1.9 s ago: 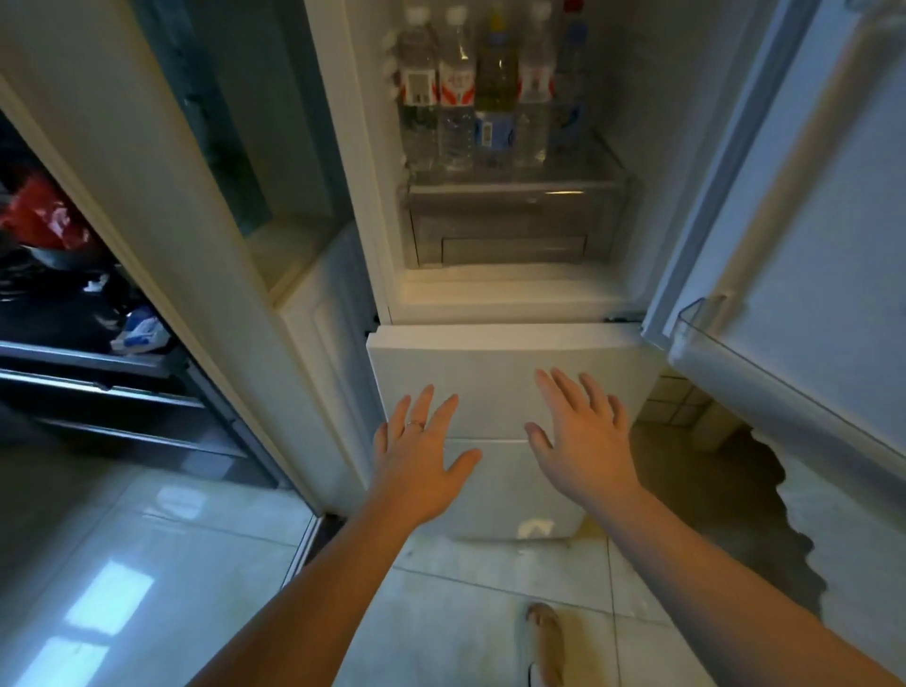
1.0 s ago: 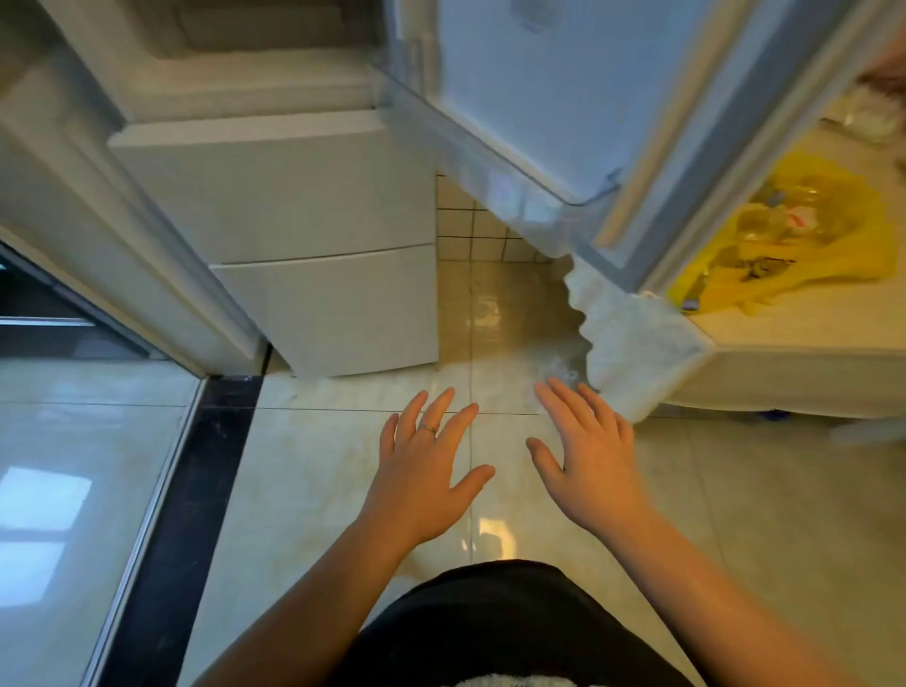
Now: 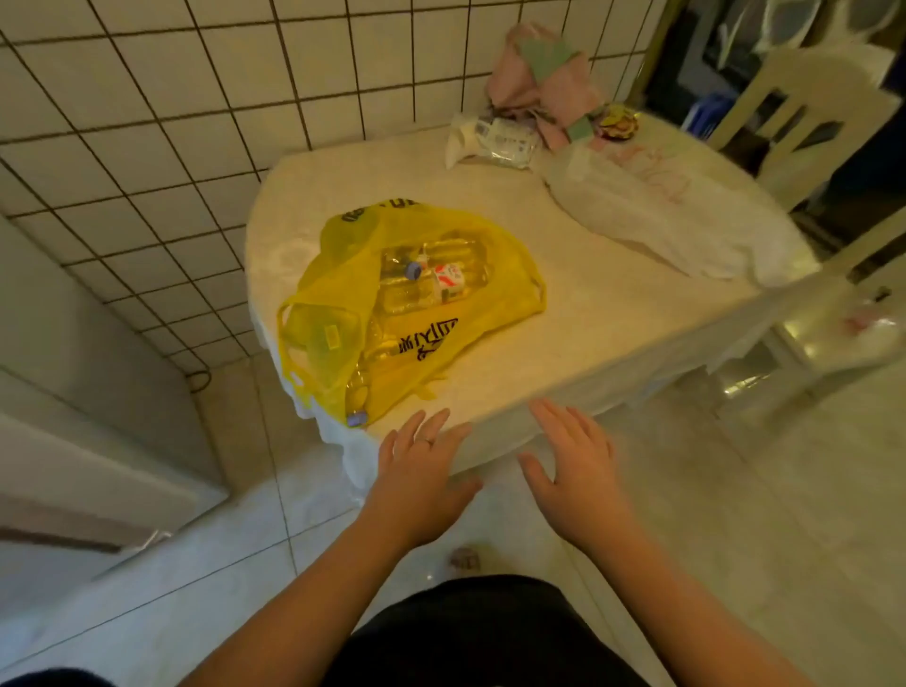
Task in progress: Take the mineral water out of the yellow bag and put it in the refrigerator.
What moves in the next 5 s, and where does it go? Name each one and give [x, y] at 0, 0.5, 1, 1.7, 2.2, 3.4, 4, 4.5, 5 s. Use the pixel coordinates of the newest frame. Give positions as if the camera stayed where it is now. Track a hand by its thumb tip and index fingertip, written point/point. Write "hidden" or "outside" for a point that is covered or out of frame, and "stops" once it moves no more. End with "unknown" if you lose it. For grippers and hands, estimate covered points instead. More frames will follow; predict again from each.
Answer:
yellow plastic bag: [403, 305] [403, 305] [403, 305] [425, 298] stops
purple-capped Ganten water bottle: [362, 380] [362, 380] [362, 380] [362, 380] [362, 380] [345, 378] [345, 343] [425, 340] [497, 487]
purple-capped Ganten water bottle: [442, 261] [442, 261] hidden hidden hidden [425, 267] [454, 311] [508, 305] [530, 389]
left hand: [479, 472]/[466, 418] [428, 374]/[406, 350] [388, 328]/[335, 298] [298, 300]/[299, 304] [331, 317]/[310, 310] [364, 407]/[308, 377] [354, 342]/[323, 357] [434, 293]/[392, 320] [498, 443]/[463, 486]
right hand: [521, 449]/[531, 399] [461, 353]/[456, 318] [408, 301]/[381, 265] [373, 275]/[354, 253] [398, 298]/[383, 277] [435, 254]/[446, 254] [466, 267]/[477, 264] [513, 267]/[526, 263] [515, 366]/[528, 348]

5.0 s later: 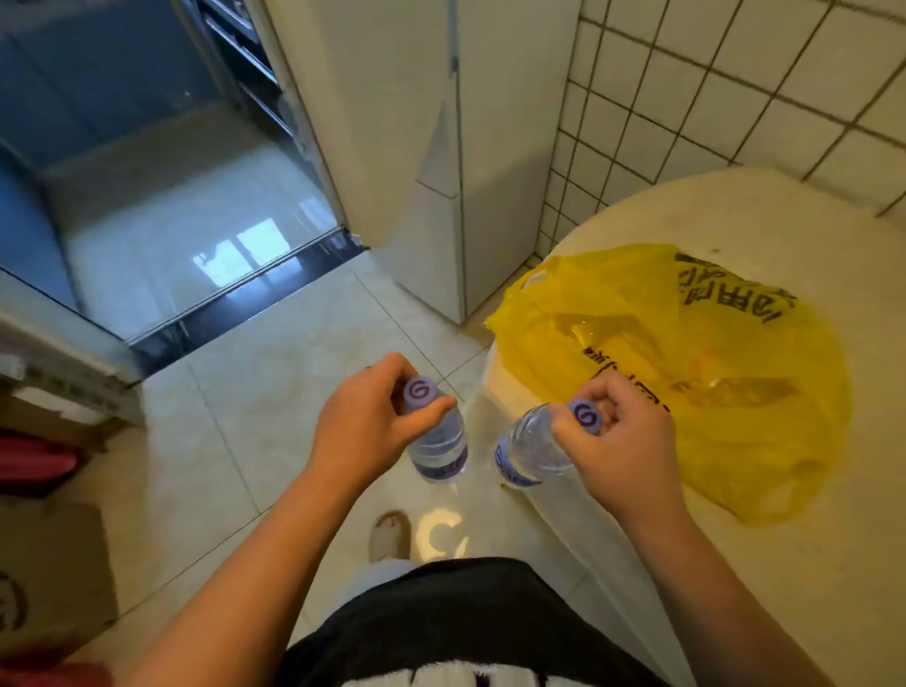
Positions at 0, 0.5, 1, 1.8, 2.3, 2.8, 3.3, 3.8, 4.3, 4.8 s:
purple-capped Ganten water bottle: [435, 432] [42, 408] outside [36, 54] outside outside outside outside outside outside
purple-capped Ganten water bottle: [542, 443] [102, 390] outside [89, 63] outside outside outside outside outside outside
left hand: [453, 400]/[416, 389] [121, 389]/[91, 388] [3, 331]/outside [78, 63]/[98, 89] outside outside outside outside outside outside
right hand: [552, 411]/[576, 416] [183, 370]/[191, 369] [43, 298]/[56, 293] [139, 85]/[149, 85] outside outside outside outside outside outside

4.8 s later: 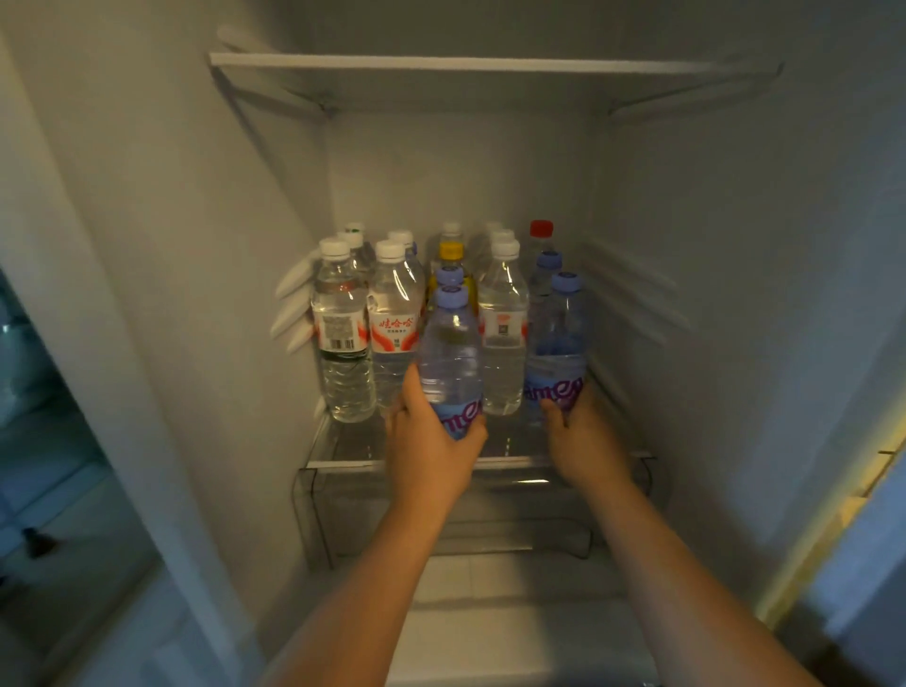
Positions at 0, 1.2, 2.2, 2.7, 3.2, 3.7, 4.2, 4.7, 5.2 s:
purple-capped Ganten water bottle: [452, 368] [324, 384] [327, 460] [327, 460] hidden hidden hidden hidden hidden
purple-capped Ganten water bottle: [556, 354] [557, 354] [579, 422] [579, 422] hidden hidden hidden hidden hidden
left hand: [486, 421]/[421, 360] [348, 458]/[351, 448] outside unknown
right hand: [545, 399]/[562, 389] [546, 426]/[583, 396] outside unknown

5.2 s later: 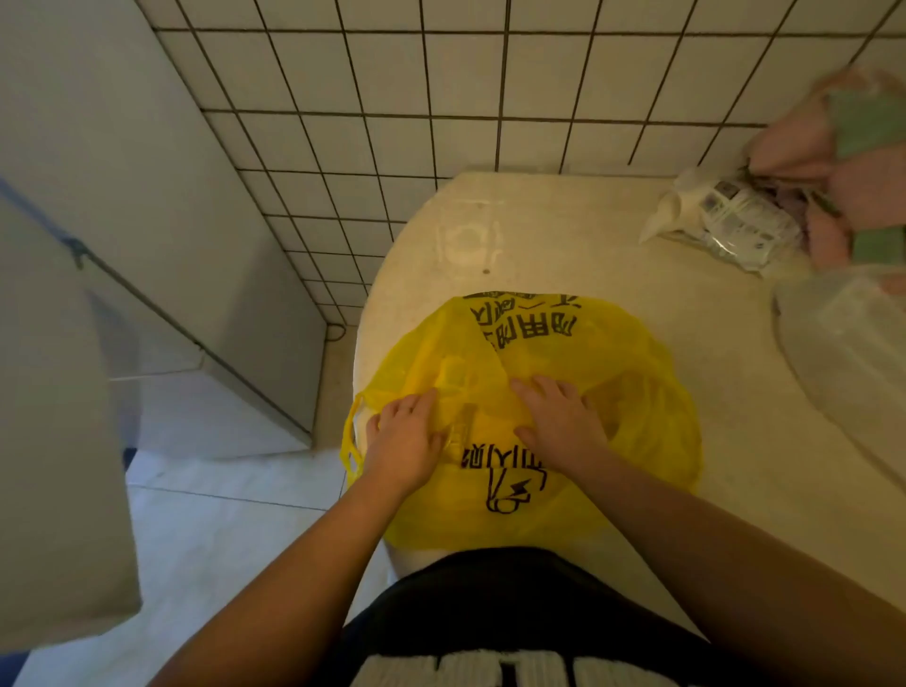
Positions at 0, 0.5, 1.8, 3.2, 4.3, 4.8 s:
yellow plastic bag: [521, 418] [520, 410] [514, 400] [515, 411] [521, 398] [521, 398]
blue-capped water bottle with white label: hidden hidden [434, 358] [434, 358] [395, 368] [386, 579]
white-capped water bottle with red label: [456, 422] [456, 422] [456, 422] [475, 409] [547, 392] [554, 485]
left hand: [443, 428]/[432, 388] [429, 360]/[424, 365] [428, 369]/[423, 348] [403, 377]/[386, 371] [407, 396]/[412, 391] outside/[427, 633]
right hand: [516, 425]/[514, 375] [524, 364]/[521, 363] [472, 385]/[460, 354] [439, 409]/[440, 349] [506, 443]/[521, 401] [586, 491]/[536, 489]

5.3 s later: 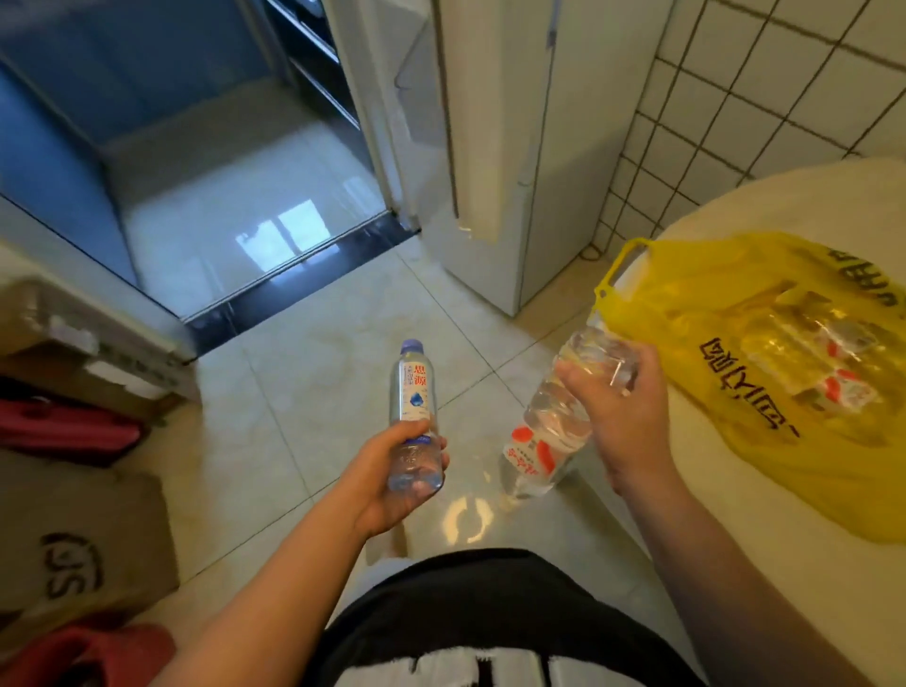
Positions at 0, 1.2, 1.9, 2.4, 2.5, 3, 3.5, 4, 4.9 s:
blue-capped water bottle with white label: [415, 418] [155, 255] [280, 27] outside outside outside outside stops
white-capped water bottle with red label: [569, 414] [178, 202] outside outside outside outside outside outside outside
left hand: [429, 426]/[434, 430] [105, 229]/[149, 250] [263, 19]/[272, 18] outside outside outside outside outside outside
right hand: [561, 364]/[598, 342] [149, 220]/[197, 228] outside outside outside outside outside outside outside

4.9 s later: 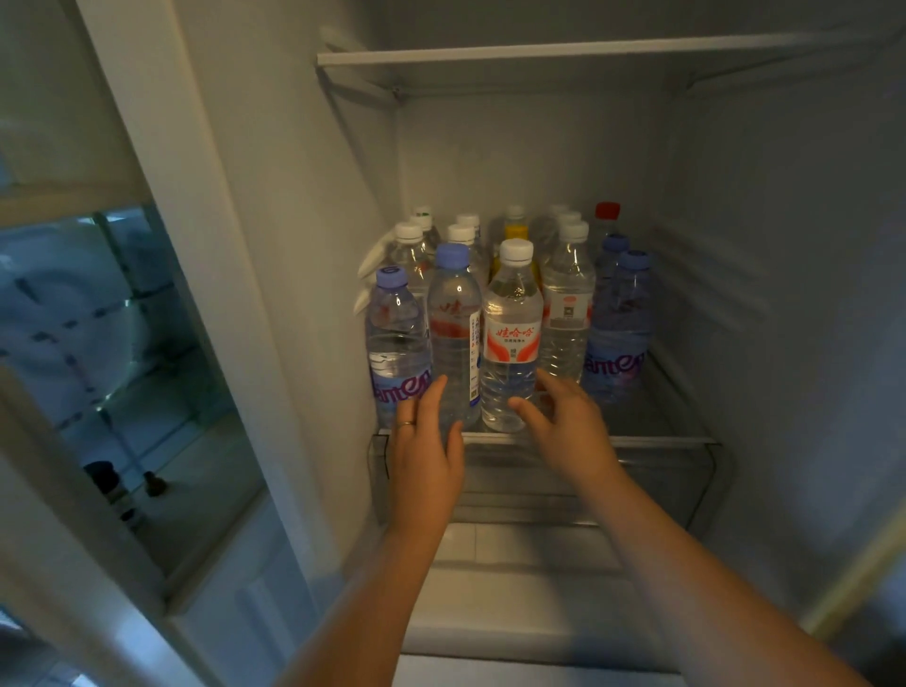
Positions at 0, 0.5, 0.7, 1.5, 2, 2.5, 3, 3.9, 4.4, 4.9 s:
left hand: [456, 423]/[439, 376] [468, 572]/[440, 500] outside/[400, 619] outside unknown
right hand: [510, 400]/[518, 374] [497, 552]/[524, 484] [485, 653]/[515, 571] outside unknown

